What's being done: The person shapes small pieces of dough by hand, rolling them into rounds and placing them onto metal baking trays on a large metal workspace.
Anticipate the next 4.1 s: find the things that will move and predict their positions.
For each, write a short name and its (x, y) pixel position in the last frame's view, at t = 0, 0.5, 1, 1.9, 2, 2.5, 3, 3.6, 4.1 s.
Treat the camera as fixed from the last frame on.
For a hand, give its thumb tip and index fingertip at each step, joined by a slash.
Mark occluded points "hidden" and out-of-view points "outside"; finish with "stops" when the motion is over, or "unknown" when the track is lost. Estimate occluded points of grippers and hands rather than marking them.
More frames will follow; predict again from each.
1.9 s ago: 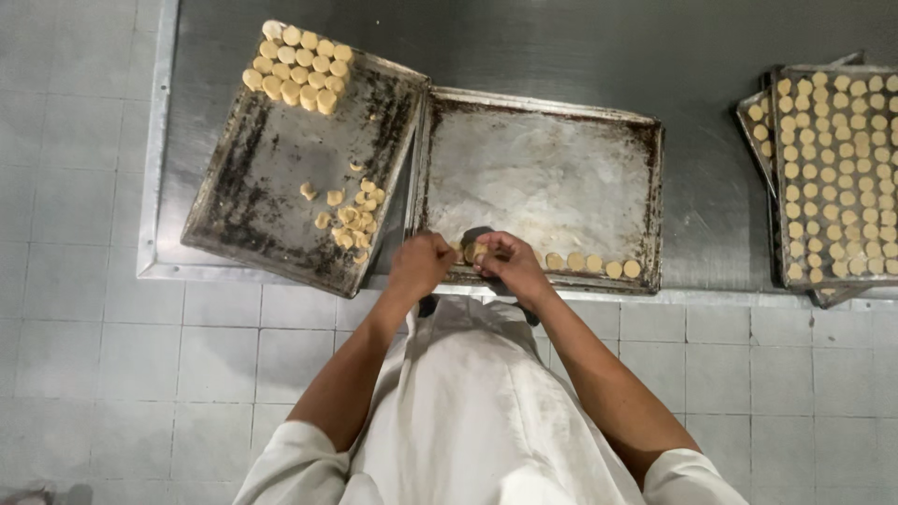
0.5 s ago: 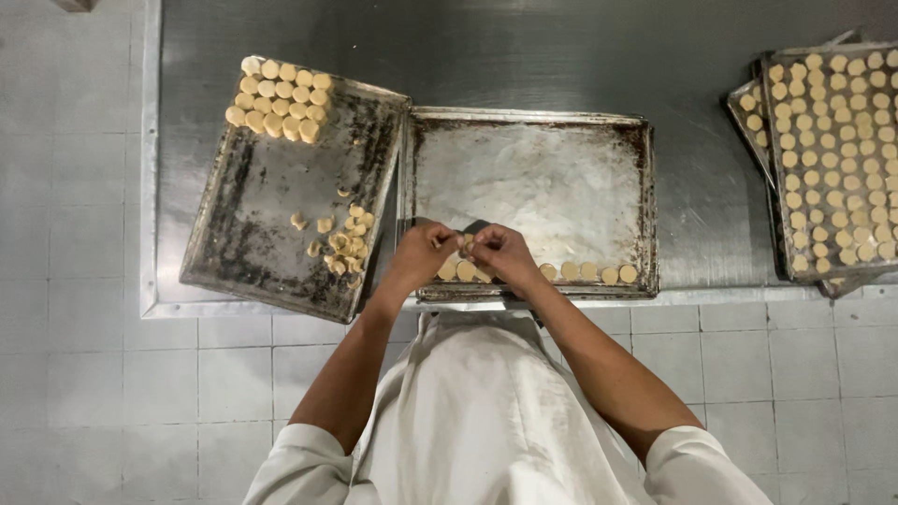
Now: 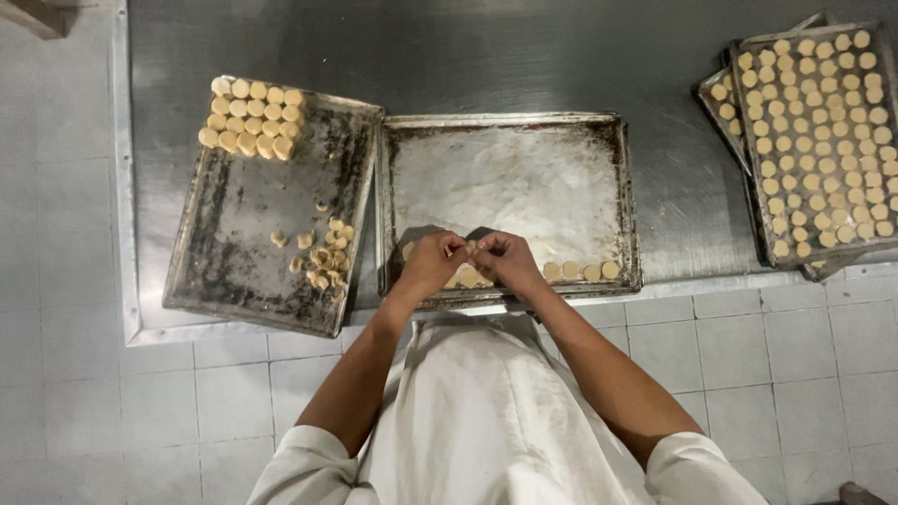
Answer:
small stack of dough rounds: (471, 250) (492, 253) (497, 253) hidden hidden hidden hidden hidden hidden
stack of dough rounds: (283, 147) (283, 147) (283, 147) (283, 147) (283, 147) (290, 108) (288, 116) (308, 136) (378, 184)
left hand: (465, 252)/(461, 251) (489, 255)/(485, 252) (487, 251)/(484, 252) (394, 297)/(394, 296) (383, 299)/(384, 300) (330, 293)/(332, 291) (328, 281)/(333, 283) (332, 276)/(331, 273) (405, 207)/(405, 205)
right hand: (476, 252)/(481, 254) (499, 253)/(499, 257) (508, 254)/(509, 254) (361, 156)/(347, 126) (356, 139)/(342, 104) (357, 118)/(335, 77) (357, 116)/(346, 97) (369, 134)/(360, 121) (418, 202)/(413, 190)

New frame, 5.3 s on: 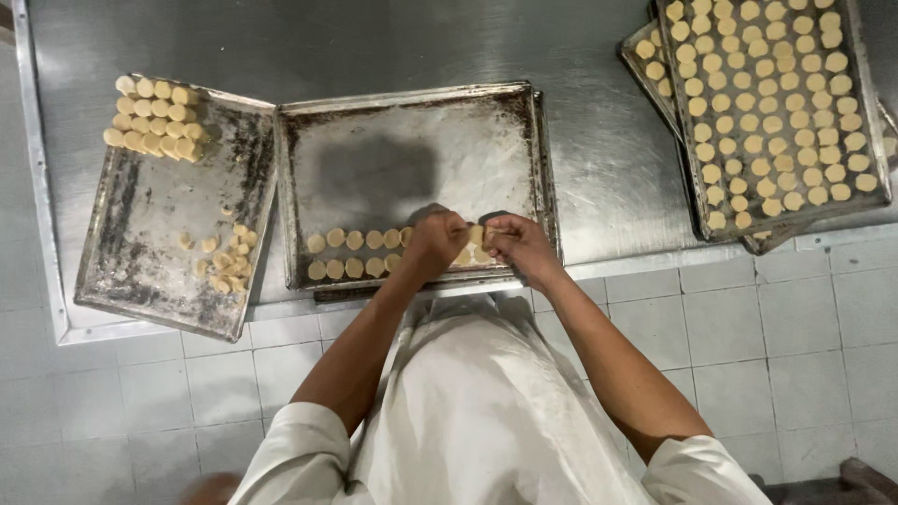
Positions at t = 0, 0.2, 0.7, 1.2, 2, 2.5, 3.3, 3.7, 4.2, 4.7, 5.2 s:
stack of dough rounds: (484, 234) (506, 228) (525, 229) (548, 230) (542, 224) (558, 205) (548, 209) (514, 207) (490, 209) (499, 210) (490, 215)
left hand: (468, 231)/(463, 232) (485, 231)/(476, 232) (501, 230)/(499, 229) (500, 234)/(503, 220) (506, 223)/(508, 218) (505, 203)/(493, 200) (487, 202)/(485, 204) (503, 208)/(501, 208) (456, 211)/(454, 210) (477, 214)/(475, 205) (479, 218)/(479, 215)
right hand: (490, 239)/(488, 228) (501, 240)/(499, 224) (517, 236)/(517, 235) (533, 235)/(532, 218) (522, 229)/(522, 219) (515, 206)/(522, 203) (550, 206)/(552, 211) (519, 211)/(517, 213) (490, 217)/(485, 204) (503, 219)/(502, 202) (492, 219)/(490, 208)

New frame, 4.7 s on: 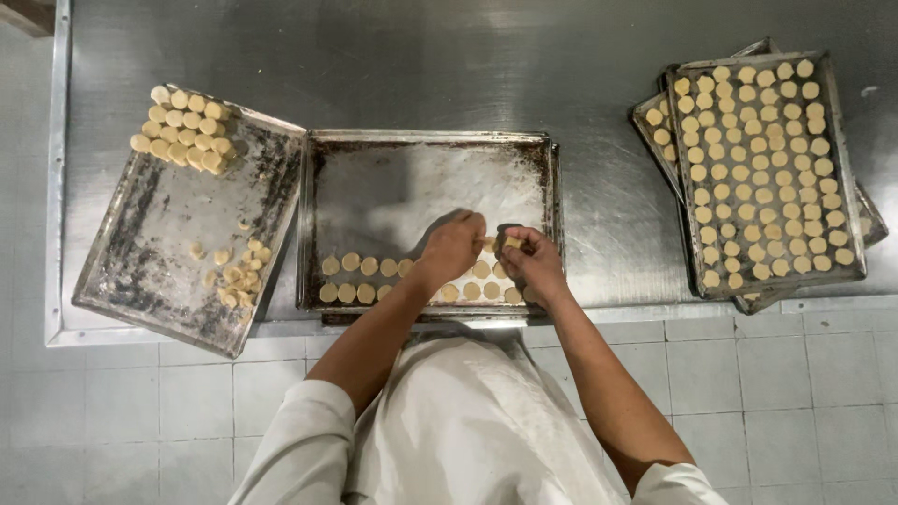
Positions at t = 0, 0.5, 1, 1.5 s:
stack of dough rounds: (508, 243) (498, 248) (497, 250) (481, 240)
left hand: (481, 243)/(480, 234) (484, 247)/(484, 244) (478, 248)/(477, 247) (463, 246)/(456, 244)
right hand: (505, 250)/(505, 233) (495, 249)/(493, 238) (491, 251)/(491, 253) (478, 250)/(474, 231)

